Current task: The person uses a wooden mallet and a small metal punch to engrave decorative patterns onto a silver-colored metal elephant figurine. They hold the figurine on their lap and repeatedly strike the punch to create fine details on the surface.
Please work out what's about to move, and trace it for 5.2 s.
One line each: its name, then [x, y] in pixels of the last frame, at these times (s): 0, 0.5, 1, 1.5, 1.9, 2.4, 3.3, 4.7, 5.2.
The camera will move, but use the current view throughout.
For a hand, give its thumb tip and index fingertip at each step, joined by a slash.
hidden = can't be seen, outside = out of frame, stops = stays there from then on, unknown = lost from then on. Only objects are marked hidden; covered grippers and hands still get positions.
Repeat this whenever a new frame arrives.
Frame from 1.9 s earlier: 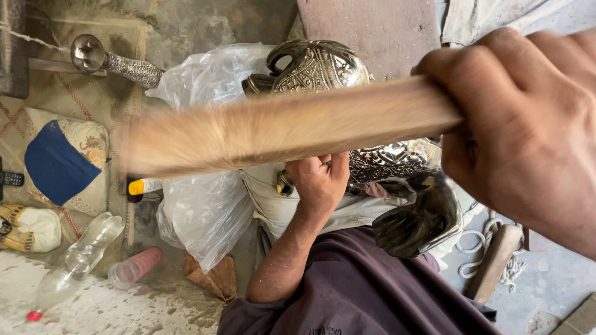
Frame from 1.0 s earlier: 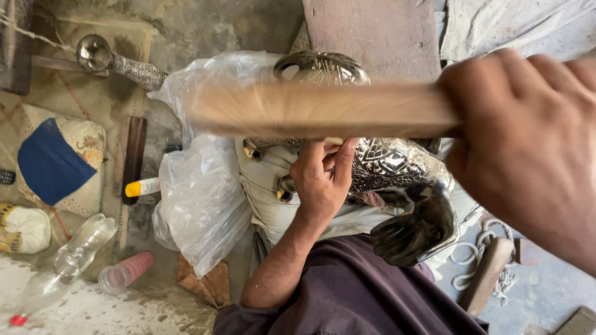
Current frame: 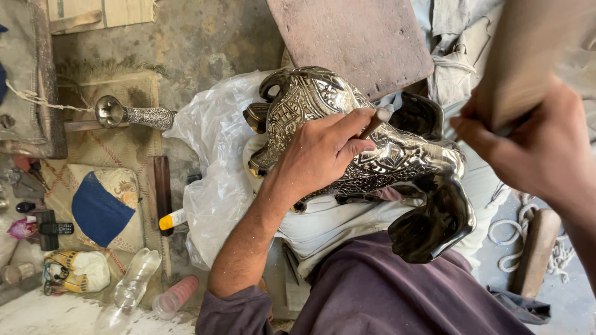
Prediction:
wooden mallet stick: [526, 56] [423, 111] [447, 83] [458, 102] [535, 100] [511, 60] [562, 143] [495, 178] [586, 179]
small metal punch: [374, 124] [368, 136] [379, 123] [376, 129] [284, 118] [328, 114] [387, 160] [410, 164] [417, 173]
left hand: [375, 148]/[376, 117] [377, 148]/[379, 121] [380, 146]/[383, 112] [377, 147]/[381, 113] [307, 128]/[293, 114] [346, 128]/[330, 113] [382, 168]/[390, 150] [400, 180]/[416, 155] [405, 183]/[433, 156]
right hand: [465, 125]/[476, 114] [493, 122]/[492, 104] [485, 125]/[499, 99] [495, 143]/[504, 129] [488, 171]/[507, 175] [489, 143]/[501, 124] [510, 160]/[535, 144] [517, 205]/[527, 162] [532, 194]/[558, 162]

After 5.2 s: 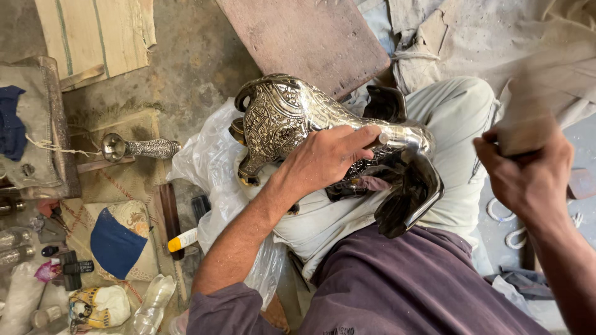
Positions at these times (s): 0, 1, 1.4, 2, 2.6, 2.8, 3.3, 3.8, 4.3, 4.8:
wooden mallet stick: [529, 112] [486, 101] [364, 101] [359, 121] [499, 83] [442, 113] [431, 122] [428, 125] [434, 117] [503, 111]
small metal punch: [376, 140] [305, 134] [312, 153] [328, 149] [345, 145] [344, 144] [348, 140] [352, 137] [356, 133] [360, 131]
left hand: [370, 153]/[383, 120] [322, 142]/[311, 127] [329, 151]/[320, 145] [304, 147]/[296, 142] [348, 158]/[343, 134] [347, 156]/[342, 134] [349, 156]/[347, 132] [345, 155]/[348, 133] [348, 147]/[355, 126] [348, 148]/[356, 119]
right hand: [489, 139]/[500, 102] [464, 150]/[502, 125] [420, 133]/[413, 77] [435, 118]/[421, 86] [458, 121]/[482, 97] [484, 120]/[480, 109] [468, 120]/[480, 110] [471, 113]/[481, 102] [467, 119]/[475, 103] [471, 129]/[477, 122]

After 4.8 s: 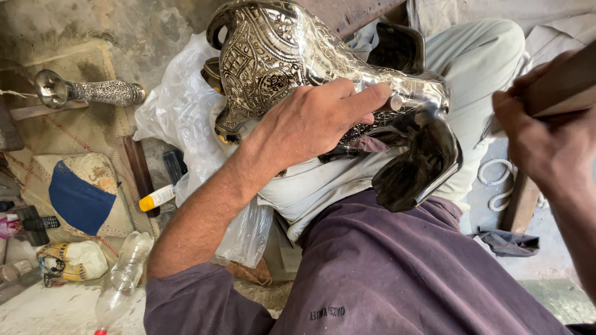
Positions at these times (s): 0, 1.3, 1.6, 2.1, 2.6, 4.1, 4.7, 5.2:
wooden mallet stick: [563, 88] [579, 65] [478, 87] [468, 35] [464, 69] [437, 43] [435, 66] [594, 62]
small metal punch: [391, 103] [368, 104] [351, 113] [325, 127] [302, 121] [325, 116] [307, 119] [379, 83]
left hand: [371, 123]/[389, 88] [371, 123]/[371, 92] [370, 121]/[373, 89] [343, 126]/[327, 114] [322, 120]/[307, 113] [338, 125]/[326, 105] [326, 124]/[318, 110] [396, 113]/[386, 83]
right hand: [515, 105]/[526, 99] [522, 82]/[533, 75] [534, 85]/[529, 75] [514, 73]/[511, 37] [515, 48]/[513, 21] [487, 42]/[496, 7] [489, 80]/[519, 51] [524, 130]/[566, 116]

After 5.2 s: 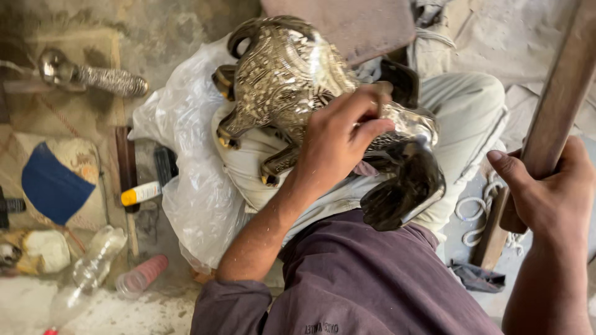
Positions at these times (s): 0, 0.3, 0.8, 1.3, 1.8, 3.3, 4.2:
wooden mallet stick: [557, 107] [562, 114] [563, 113] [489, 108] [489, 134] [546, 160] [488, 132]
small metal punch: [382, 95] [422, 101] [422, 105] [423, 105] [425, 107] [427, 117] [428, 119]
left hand: [394, 124]/[388, 95] [417, 128]/[425, 89] [404, 123]/[421, 95] [398, 123]/[417, 99] [405, 122]/[420, 100] [404, 116]/[423, 107] [403, 117]/[425, 111]
right hand: [499, 158]/[534, 150] [488, 177]/[538, 152] [478, 170]/[511, 160] [470, 179]/[506, 165] [466, 172]/[505, 159] [456, 191]/[487, 189] [446, 191]/[481, 186]

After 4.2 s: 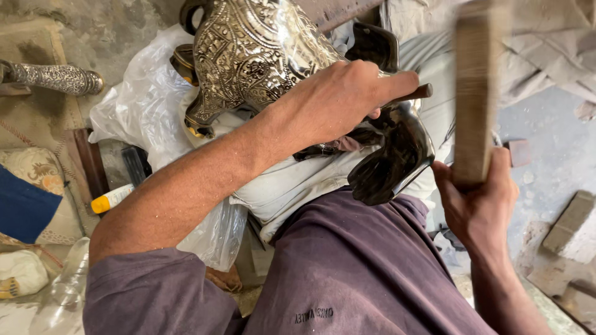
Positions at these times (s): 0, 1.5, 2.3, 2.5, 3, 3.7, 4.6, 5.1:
wooden mallet stick: [475, 102] [509, 110] [545, 104] [539, 105] [481, 108] [530, 98] outside outside
small metal punch: [413, 94] [407, 92] [408, 95] [406, 93] [406, 95] [359, 73] [271, 91] [263, 70]
left hand: [386, 94]/[409, 84] [382, 94]/[418, 73] [380, 101]/[406, 78] [380, 102]/[404, 78] [376, 104]/[398, 79] [350, 106]/[362, 77] [286, 86]/[264, 74] [283, 72]/[260, 58]
right hand: [434, 168]/[469, 160] [432, 189]/[477, 174] [436, 188]/[480, 173] [433, 186]/[475, 171] [427, 188]/[465, 172] [459, 173]/[496, 160] outside outside

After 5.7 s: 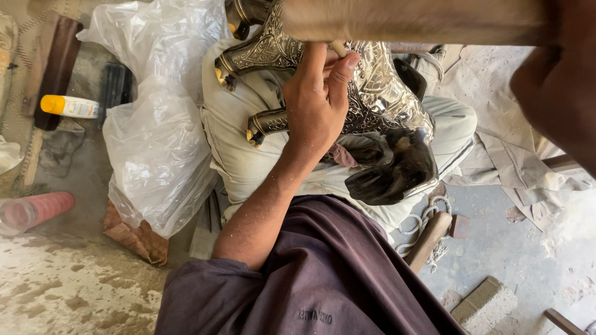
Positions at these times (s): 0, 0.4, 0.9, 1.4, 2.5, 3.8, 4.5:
wooden mallet stick: [428, 20] [432, 21] [445, 29] [420, 41] [413, 44] [423, 59] [413, 69]
left hand: [354, 58]/[344, 37] [353, 56]/[343, 39] [347, 57]/[337, 41] [347, 58]/[337, 47] [360, 67]/[346, 74] [351, 87]/[342, 84] [352, 91]/[337, 113]
right hand: [553, 57]/[555, 44] [553, 53]/[554, 35] [553, 65]/[553, 46] [554, 73]/[552, 50] [550, 83]/[547, 56] [534, 86]/[522, 51] [534, 89]/[517, 50]

